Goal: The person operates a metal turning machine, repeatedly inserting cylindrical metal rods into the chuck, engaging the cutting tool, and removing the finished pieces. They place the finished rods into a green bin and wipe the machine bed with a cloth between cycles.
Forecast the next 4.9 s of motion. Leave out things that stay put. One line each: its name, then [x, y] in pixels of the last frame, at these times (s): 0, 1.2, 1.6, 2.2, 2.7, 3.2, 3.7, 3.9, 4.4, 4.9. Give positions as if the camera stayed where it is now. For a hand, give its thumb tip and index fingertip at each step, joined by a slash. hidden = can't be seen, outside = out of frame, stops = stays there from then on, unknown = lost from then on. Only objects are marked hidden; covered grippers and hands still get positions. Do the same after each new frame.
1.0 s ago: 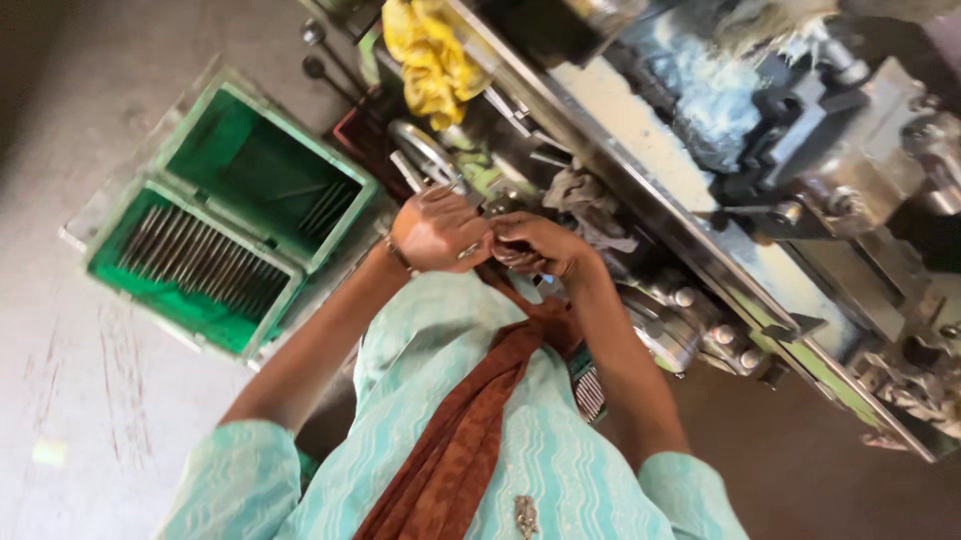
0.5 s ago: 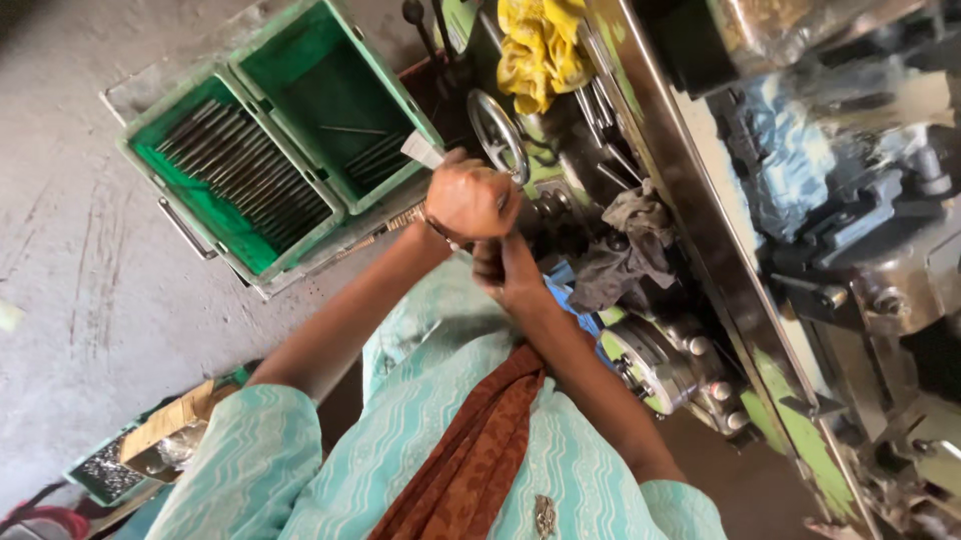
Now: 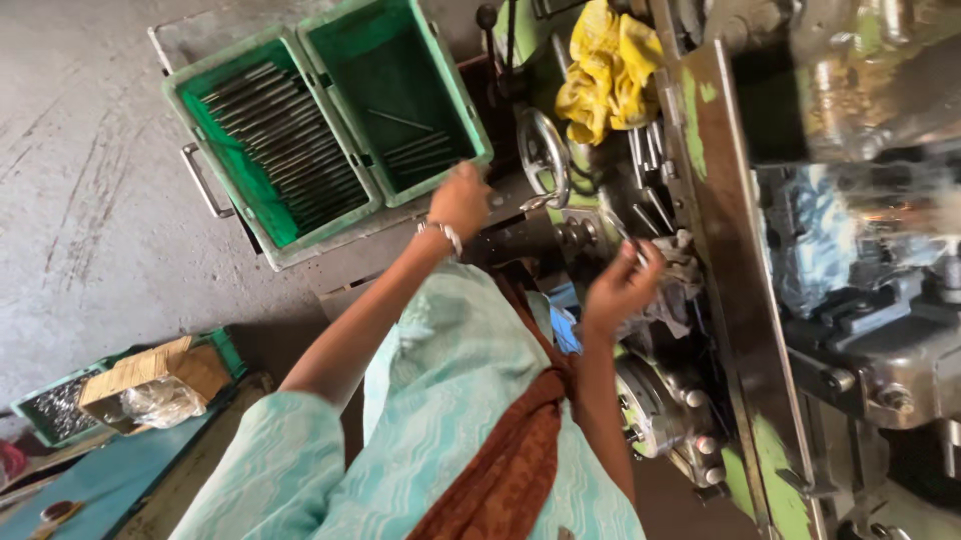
cylindrical steel rod: hidden hidden hidden [360, 175] [589, 270] [614, 321] [620, 374] [615, 361] [604, 327] [603, 324]
small metal ring clamp (lathe dog): [494, 199] hidden hidden hidden [617, 255] [641, 313] [635, 383] [574, 408] [656, 299] [660, 299]
small metal tightening key: [634, 252] [633, 351] [622, 344] [574, 317] [650, 300] [641, 335] [636, 377] [643, 371] [662, 355] [668, 345]
left hand: [489, 179]/[483, 158] [342, 190]/[359, 165] [352, 178]/[353, 173] [375, 155]/[382, 147] [622, 255]/[615, 269] [641, 324]/[654, 307] [619, 406]/[654, 375] [556, 416]/[589, 394] [646, 279]/[618, 317] [662, 293]/[622, 317]
right hand: [631, 239]/[639, 236] [632, 336]/[633, 337] [618, 330]/[620, 329] [578, 313]/[582, 309] [643, 294]/[644, 293] [649, 348]/[641, 338] [646, 387]/[624, 378] [572, 380]/[558, 379] [663, 362]/[681, 365] [661, 360]/[686, 359]

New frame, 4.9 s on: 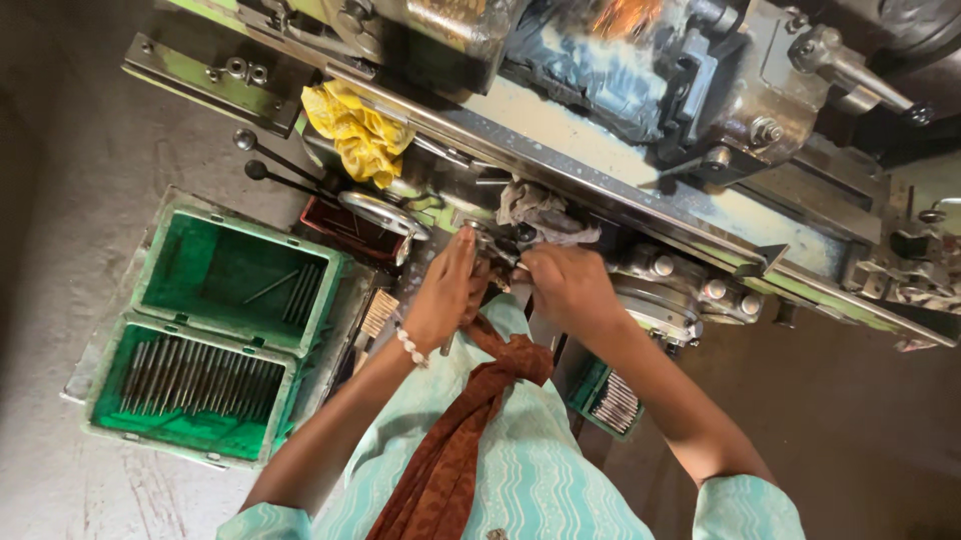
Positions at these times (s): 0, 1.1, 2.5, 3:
cylindrical steel rod: [459, 293] [502, 198] [601, 153] [654, 96]
small metal ring clamp (lathe dog): [479, 235] [507, 175] [611, 135] [667, 74]
small metal tightening key: [515, 261] [578, 200] [651, 160] [709, 108]
left hand: [470, 231]/[473, 272] [531, 195]/[516, 204] [633, 139]/[614, 170] [693, 81]/[671, 114]
right hand: [527, 275]/[531, 259] [574, 206]/[592, 233] [662, 160]/[651, 170] [720, 107]/[716, 115]

